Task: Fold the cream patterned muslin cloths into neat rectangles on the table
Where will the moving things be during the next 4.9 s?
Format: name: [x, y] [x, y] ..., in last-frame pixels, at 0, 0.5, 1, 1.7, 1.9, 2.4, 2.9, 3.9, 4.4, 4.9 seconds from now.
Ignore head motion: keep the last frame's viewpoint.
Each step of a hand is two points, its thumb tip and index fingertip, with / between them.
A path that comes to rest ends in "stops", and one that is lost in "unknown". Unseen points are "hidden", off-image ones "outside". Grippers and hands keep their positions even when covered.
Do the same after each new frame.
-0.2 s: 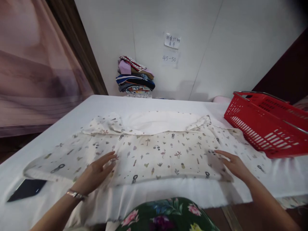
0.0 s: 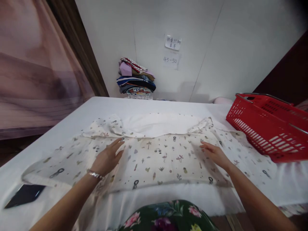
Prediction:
cream patterned muslin cloth: [161, 156] [157, 151] [156, 145] [155, 145] [154, 144] [156, 152] [157, 156] [144, 160] [148, 163] [144, 167]
left hand: [122, 150]/[124, 142] [128, 133]/[131, 133] [134, 114]/[134, 115] [132, 117]/[132, 113] [132, 117]/[134, 115] [143, 144]/[145, 146] [134, 148]/[135, 147] [86, 169]/[91, 162] [72, 188]/[75, 177] [79, 187]/[87, 181]
right hand: [204, 149]/[200, 142] [190, 131]/[188, 131] [182, 115]/[182, 114] [178, 115]/[177, 111] [169, 116]/[167, 113] [179, 124]/[176, 123] [148, 150]/[143, 148] [123, 149]/[118, 139] [124, 157]/[129, 144] [109, 188]/[83, 197]

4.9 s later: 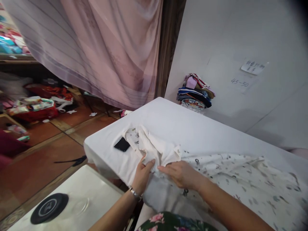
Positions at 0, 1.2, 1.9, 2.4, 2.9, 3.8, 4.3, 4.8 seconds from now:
cream patterned muslin cloth: [212, 180] [215, 177] [219, 182] [219, 182] [214, 184] [218, 185] [229, 188] [238, 195]
left hand: [156, 160]/[156, 157] [165, 165]/[162, 168] [157, 164]/[155, 162] [159, 160]/[157, 159] [157, 161]/[152, 151] [161, 167]/[163, 153] [157, 159]/[157, 157] [157, 115]/[155, 111]
right hand: [173, 175]/[158, 168] [181, 136]/[180, 134] [175, 139]/[172, 139] [167, 162]/[160, 162] [166, 164]/[159, 163] [168, 164]/[162, 167] [168, 165]/[162, 154] [206, 155]/[200, 151]

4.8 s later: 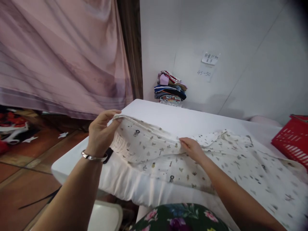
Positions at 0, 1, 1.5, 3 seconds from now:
cream patterned muslin cloth: [205, 166] [197, 162] [198, 158] [199, 164]
left hand: [122, 119]/[120, 116] [116, 133]/[111, 128] [111, 124]/[105, 121] [148, 124]/[149, 121]
right hand: [183, 143]/[178, 141] [177, 143]/[175, 143] [186, 134]/[183, 134] [182, 145]/[181, 147]

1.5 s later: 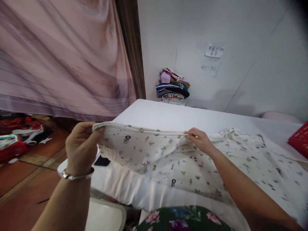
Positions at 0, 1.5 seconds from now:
left hand: [105, 129]/[99, 125] [147, 126]/[149, 123]
right hand: [187, 136]/[184, 135] [184, 147]/[183, 148]

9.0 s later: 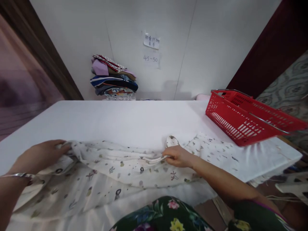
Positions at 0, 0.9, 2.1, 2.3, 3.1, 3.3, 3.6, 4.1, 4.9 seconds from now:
cream patterned muslin cloth: [128, 173] [128, 163] [137, 168] [137, 169] [135, 167] [135, 168] stops
left hand: [79, 139]/[69, 139] [147, 166]/[153, 162] [132, 161]/[136, 156] [132, 162]/[136, 157] [133, 163]/[138, 158] stops
right hand: [167, 158]/[163, 159] [161, 168]/[160, 161] [197, 170]/[191, 169] [200, 154]/[196, 153] [199, 130]/[203, 131] [202, 150]/[206, 150] [201, 158]/[203, 157] [197, 144]/[198, 145] [205, 158]/[204, 145]

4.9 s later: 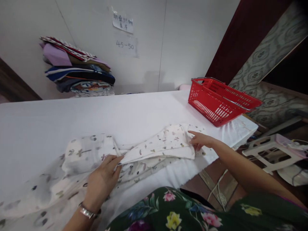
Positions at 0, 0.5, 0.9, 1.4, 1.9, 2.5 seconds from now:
right hand: [190, 142]/[188, 131] [184, 139]/[183, 133] [194, 147]/[194, 140] [192, 152]/[193, 147] [190, 154]/[194, 151] [196, 147]/[193, 139]

